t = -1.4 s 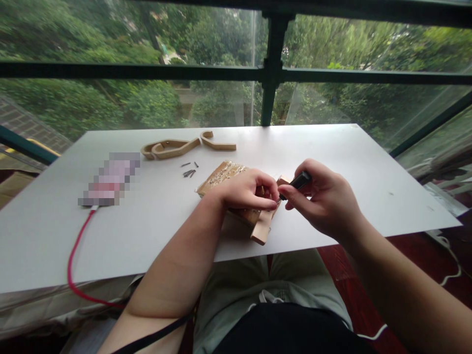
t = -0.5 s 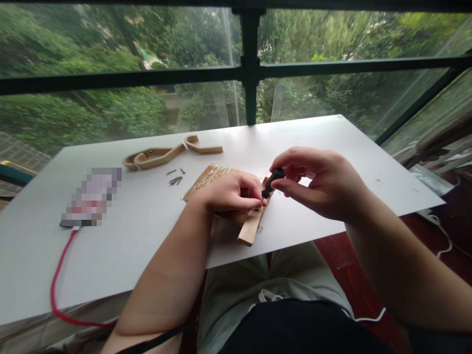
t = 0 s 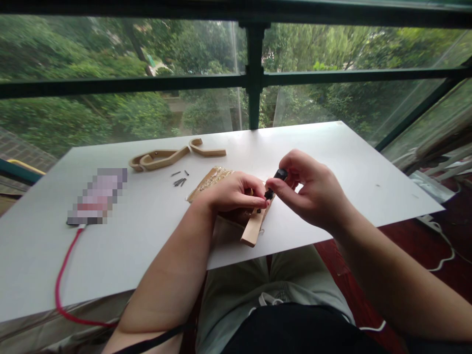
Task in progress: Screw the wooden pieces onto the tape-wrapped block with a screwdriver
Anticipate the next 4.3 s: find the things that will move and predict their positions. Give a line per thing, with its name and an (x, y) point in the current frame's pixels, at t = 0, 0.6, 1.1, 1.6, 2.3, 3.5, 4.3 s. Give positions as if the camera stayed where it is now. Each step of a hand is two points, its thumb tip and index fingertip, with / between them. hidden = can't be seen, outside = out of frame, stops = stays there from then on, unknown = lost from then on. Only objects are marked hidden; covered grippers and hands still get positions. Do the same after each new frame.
right hand: (273, 187)/(276, 177) (268, 189)/(269, 182) (269, 191)/(270, 181) (275, 189)/(271, 184) (279, 192)/(264, 177) (276, 190)/(272, 184) (283, 194)/(266, 186)

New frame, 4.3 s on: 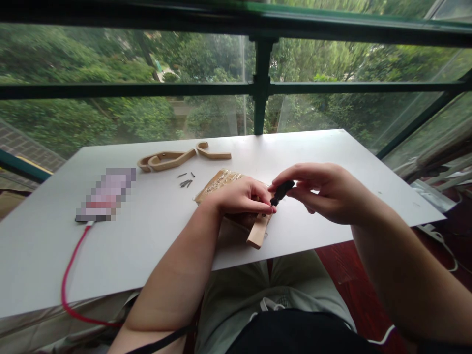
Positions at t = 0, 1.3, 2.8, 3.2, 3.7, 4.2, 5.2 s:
black-handled screwdriver: (282, 191) (288, 198) (282, 193) (282, 192) (283, 198) stops
right hand: (291, 196)/(275, 188) (280, 192)/(289, 194) (292, 199)/(283, 178) (288, 189)/(285, 177) (285, 189)/(294, 189) (295, 197)/(282, 181) (285, 193)/(289, 194)

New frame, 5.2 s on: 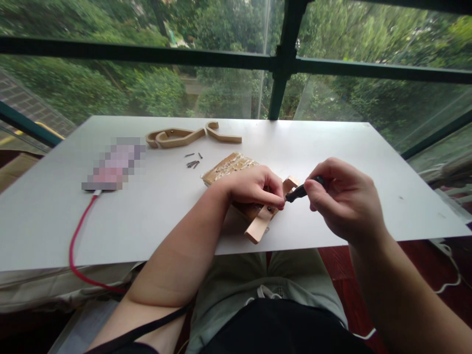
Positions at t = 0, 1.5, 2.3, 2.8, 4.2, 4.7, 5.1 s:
black-handled screwdriver: (300, 191) (302, 185) (301, 194) (302, 196) (299, 202) (293, 200) (307, 184)
curved wooden hook: (266, 215) (265, 216) (264, 215) (264, 216) (262, 216) (265, 211) (270, 206)
tape-wrapped block: (231, 173) (232, 173) (232, 173) (232, 173) (232, 174) (229, 174) (246, 188)
left hand: (283, 209)/(281, 210) (283, 209)/(280, 207) (282, 211)/(283, 211) (284, 211)/(282, 211) (284, 199)/(279, 208) (280, 178)/(273, 190) (231, 215)/(254, 194)
right hand: (304, 186)/(307, 188) (317, 190)/(307, 168) (312, 188)/(314, 188) (309, 180)/(323, 210) (305, 186)/(322, 213) (300, 208)/(291, 200) unknown

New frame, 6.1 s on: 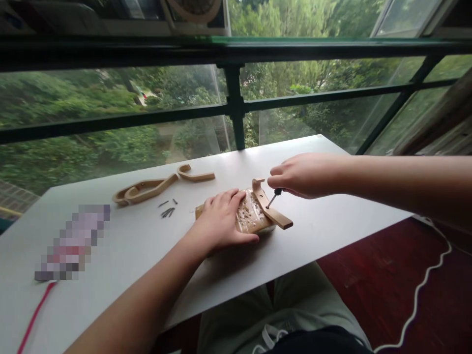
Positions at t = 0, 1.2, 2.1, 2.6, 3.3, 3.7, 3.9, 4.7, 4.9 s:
black-handled screwdriver: (278, 191) (277, 193) (277, 194) (270, 195) (271, 196) (263, 196) (263, 196) (265, 195) (265, 192)
tape-wrapped block: (240, 214) (235, 214) (234, 214) (225, 214) stops
left hand: (257, 237)/(246, 194) (258, 237)/(248, 195) (259, 236)/(256, 195) (260, 237)/(263, 203) stops
right hand: (285, 188)/(274, 190) (273, 193)/(288, 191) (275, 200)/(279, 194) (272, 199)/(269, 196) (275, 197)/(267, 192) (266, 193)/(269, 198) (265, 192)/(268, 196) (271, 191)/(268, 192) (267, 194)/(270, 190)

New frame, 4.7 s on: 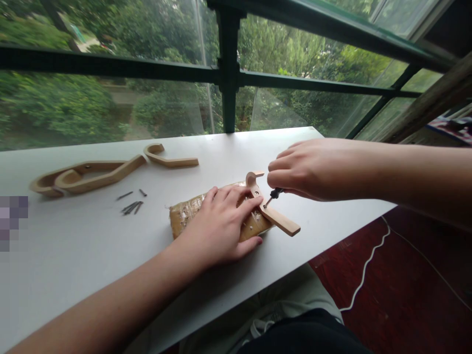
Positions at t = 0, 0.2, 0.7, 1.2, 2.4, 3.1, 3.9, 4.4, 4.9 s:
right hand: (285, 189)/(278, 189) (279, 192)/(279, 187) (284, 185)/(279, 176) (287, 183)/(291, 180) (281, 184)/(295, 178) (291, 189)/(275, 186) (282, 185)/(284, 180) (293, 185)/(293, 179) (282, 185)/(290, 182)

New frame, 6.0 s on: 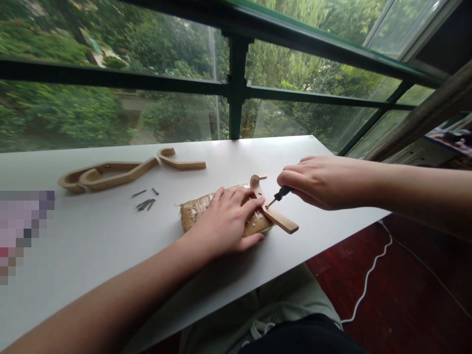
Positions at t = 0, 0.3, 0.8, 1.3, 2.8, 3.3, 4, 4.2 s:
right hand: (294, 190)/(287, 188) (288, 187)/(290, 183) (286, 186)/(297, 186) (284, 188)/(291, 184) (273, 178)/(297, 185) (285, 189)/(280, 184) (285, 189)/(295, 187) (288, 192)/(291, 189)

